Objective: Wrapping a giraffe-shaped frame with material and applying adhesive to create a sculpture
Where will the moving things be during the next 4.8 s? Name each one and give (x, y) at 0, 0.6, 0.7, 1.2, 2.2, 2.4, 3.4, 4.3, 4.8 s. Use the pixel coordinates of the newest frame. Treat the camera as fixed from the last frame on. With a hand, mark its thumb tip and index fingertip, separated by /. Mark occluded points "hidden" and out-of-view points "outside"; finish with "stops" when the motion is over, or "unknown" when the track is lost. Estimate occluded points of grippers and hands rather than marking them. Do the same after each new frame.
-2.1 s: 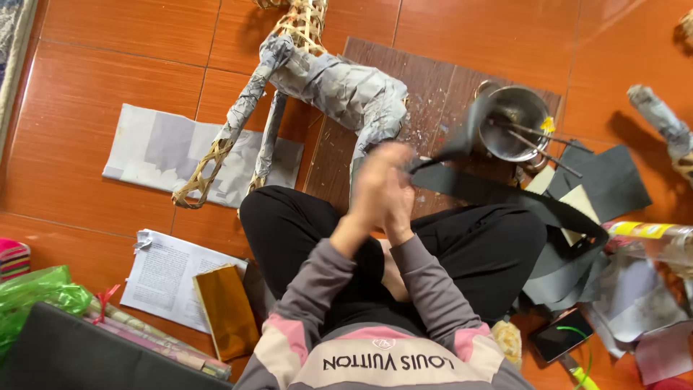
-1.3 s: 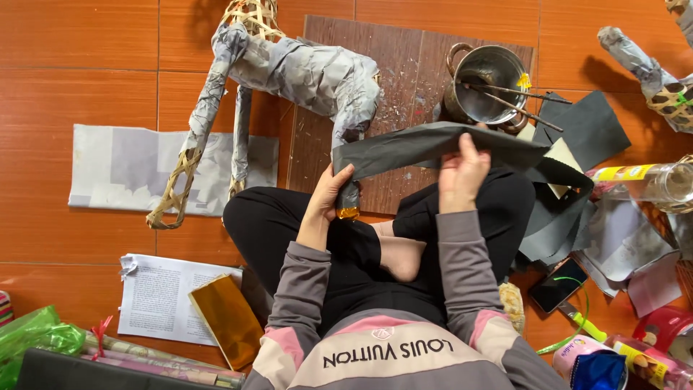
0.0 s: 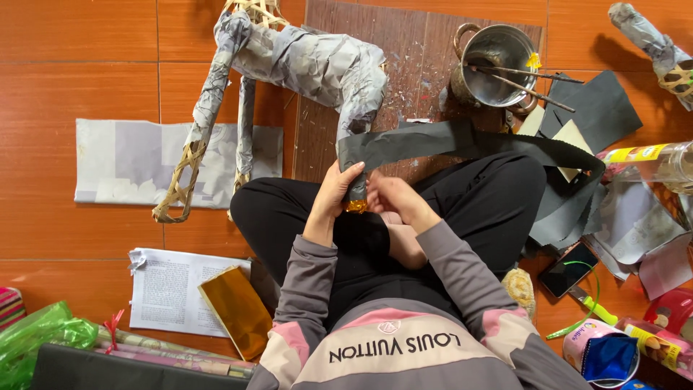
dark gray paper wrapping strip: (406, 143) (402, 148) (400, 145) (354, 151) (352, 136) (402, 133) (371, 132) stops
left hand: (367, 163)/(361, 160) (372, 158)/(338, 129) (369, 161)/(337, 134) (368, 154)/(338, 132) (405, 99)/(407, 72) (432, 156)/(455, 111) (365, 139)/(365, 149) (352, 130)/(358, 140) (364, 142)/(340, 122)
right hand: (368, 174)/(362, 190) (389, 159)/(389, 170) (387, 168)/(382, 169) (340, 124)/(336, 136) (341, 159)/(366, 135) (377, 134)/(379, 151) (358, 185)/(366, 170) (384, 136)/(393, 152) (402, 121)/(404, 119)

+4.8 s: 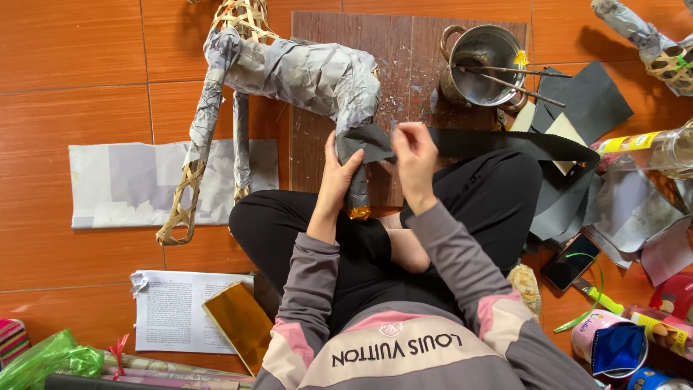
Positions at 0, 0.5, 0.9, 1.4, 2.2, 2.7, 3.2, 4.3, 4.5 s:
dark gray paper wrapping strip: (364, 143) (364, 148) (371, 148) (389, 139) (354, 146) (351, 148) (365, 146) (372, 148) (375, 151)
left hand: (360, 151)/(335, 132) (370, 174)/(330, 137) (354, 142)/(343, 131) (371, 155)/(337, 127) (363, 148)/(338, 125) (321, 151)/(324, 144) (342, 170)/(334, 149) (345, 153)/(350, 145) (360, 158)/(360, 151)
right hand: (397, 128)/(399, 125) (370, 145)/(376, 139) (368, 149)/(376, 142) (368, 151)/(370, 133) (360, 107)/(346, 121) (374, 113)/(359, 126) (389, 140)/(378, 149) (390, 147)/(387, 149) (387, 148)/(383, 152)

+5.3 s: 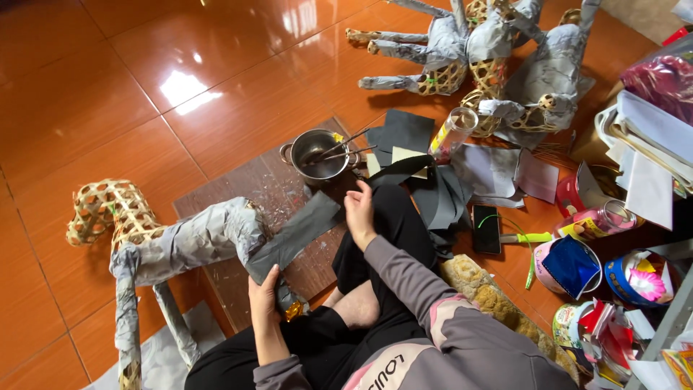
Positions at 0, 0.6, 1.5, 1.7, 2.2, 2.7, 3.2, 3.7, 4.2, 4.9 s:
paper-covered bamboo giraffe frame: (195, 242) (181, 242) (186, 227) (183, 229) (184, 218) (192, 217) (187, 228) (164, 240) (157, 248) (156, 249)
dark gray paper wrapping strip: (290, 238) (258, 267) (233, 255) (248, 242) (249, 229) (258, 231) (244, 241) (231, 240) stops
wooden glue stick: (344, 154) (344, 154) (344, 154) (344, 154) (330, 156) (325, 181) (312, 191) (275, 248) (274, 242) (262, 231)
left hand: (276, 266)/(264, 262) (280, 257)/(248, 254) (213, 257)/(173, 259) (236, 242)/(204, 236) (245, 240)/(231, 228) (256, 231)/(246, 221) (237, 248)/(235, 238) (241, 246)/(229, 240) (247, 253)/(219, 234) (248, 252)/(220, 232)
right hand: (348, 197)/(358, 183) (236, 257)/(259, 263) (266, 245)/(264, 262) (271, 235)/(263, 238) (352, 167)/(343, 146) (343, 187)/(335, 185) (325, 209)/(319, 209) (303, 252)/(291, 246) (299, 240)/(289, 238) (297, 235)/(286, 230)

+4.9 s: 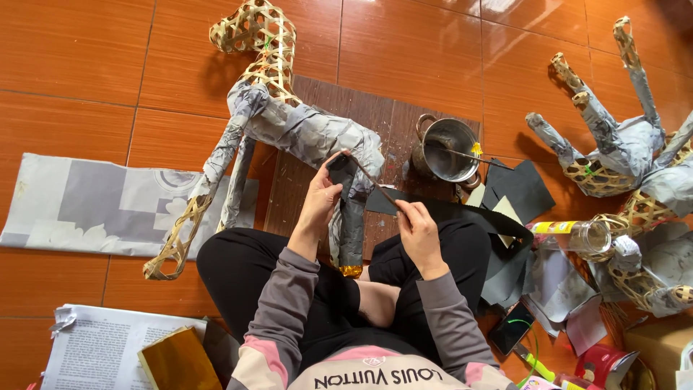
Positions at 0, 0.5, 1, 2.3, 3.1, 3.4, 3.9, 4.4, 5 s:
paper-covered bamboo giraffe frame: (305, 132) (314, 131) (350, 133) (337, 132) (328, 131) (324, 133) (339, 145) (334, 136) (355, 91)
dark gray paper wrapping strip: (344, 173) (342, 171) (351, 183) (351, 177) (349, 178) (351, 177) (395, 115) stops
wooden glue stick: (374, 182) (366, 199) (448, 176) (441, 173) stops
left hand: (346, 187)/(340, 149) (345, 189)/(339, 153) (349, 175)/(360, 158) (365, 208)/(344, 196) (357, 209)/(352, 202) (359, 211)/(354, 202) (250, 254)/(243, 244) (176, 268)/(155, 254) (277, 224)/(290, 221)
right hand: (399, 212)/(395, 201) (389, 226)/(385, 216) (462, 192)/(452, 184) (376, 173)/(380, 179) (366, 172)/(366, 153) (385, 177)/(389, 156) (374, 261)/(380, 267) (367, 257)/(349, 254) (457, 214)/(450, 194)

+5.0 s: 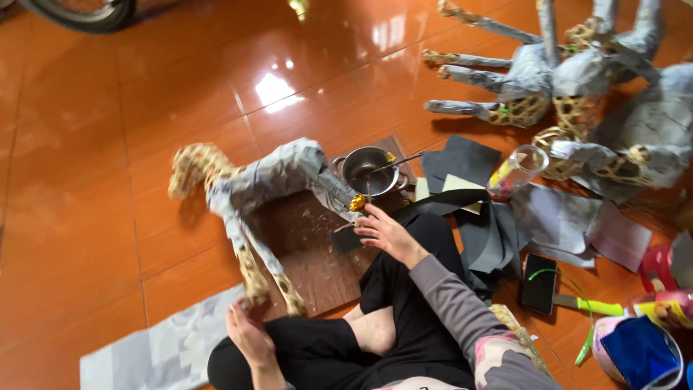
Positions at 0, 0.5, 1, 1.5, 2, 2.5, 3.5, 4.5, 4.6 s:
gold foil piece with cream back: (463, 188) (463, 188) (463, 188) (463, 188) (463, 188) (463, 188) (461, 182) (364, 245) (347, 263)
left hand: (231, 306)/(244, 299) (358, 278)/(361, 274) (359, 288)/(360, 285) (361, 293)/(363, 289) (361, 292)/(362, 289) (361, 292)/(362, 288) (357, 288)/(360, 284) (361, 278)/(356, 270) (359, 280)/(352, 273)
right hand: (369, 218)/(365, 206) (403, 219)/(407, 223) (433, 197)/(432, 199) (462, 232)/(460, 234) (467, 246)/(469, 247) (461, 194)/(463, 195) (445, 184)/(451, 172) (371, 257)/(367, 256) (353, 277)/(352, 279)

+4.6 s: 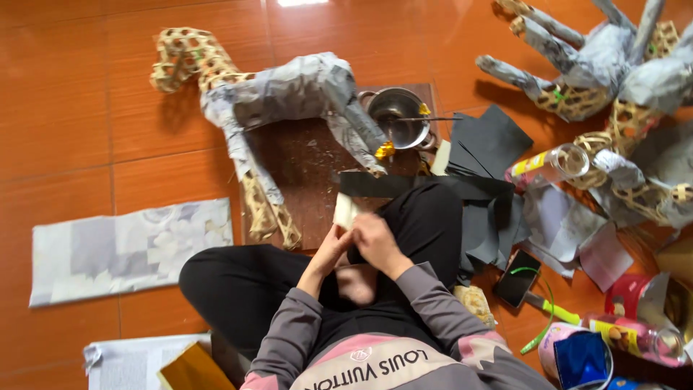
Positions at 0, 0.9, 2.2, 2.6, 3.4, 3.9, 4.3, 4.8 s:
gold foil piece with cream back: (345, 210) (326, 224) (334, 224) (335, 224) (337, 222) (305, 219) (264, 241) (256, 223)
left hand: (354, 231)/(346, 219) (316, 226)/(317, 221) (322, 228)/(325, 220) (322, 228)/(326, 220) (321, 224)/(327, 218) (288, 222)/(293, 219) (251, 239)/(267, 229) (269, 226)/(255, 219)
right hand: (352, 228)/(351, 230) (359, 153)/(371, 123) (363, 154)/(371, 123) (365, 153)/(373, 121) (361, 183)/(359, 186) (320, 219)/(321, 217) (285, 256)/(270, 246) (265, 210)/(269, 212)

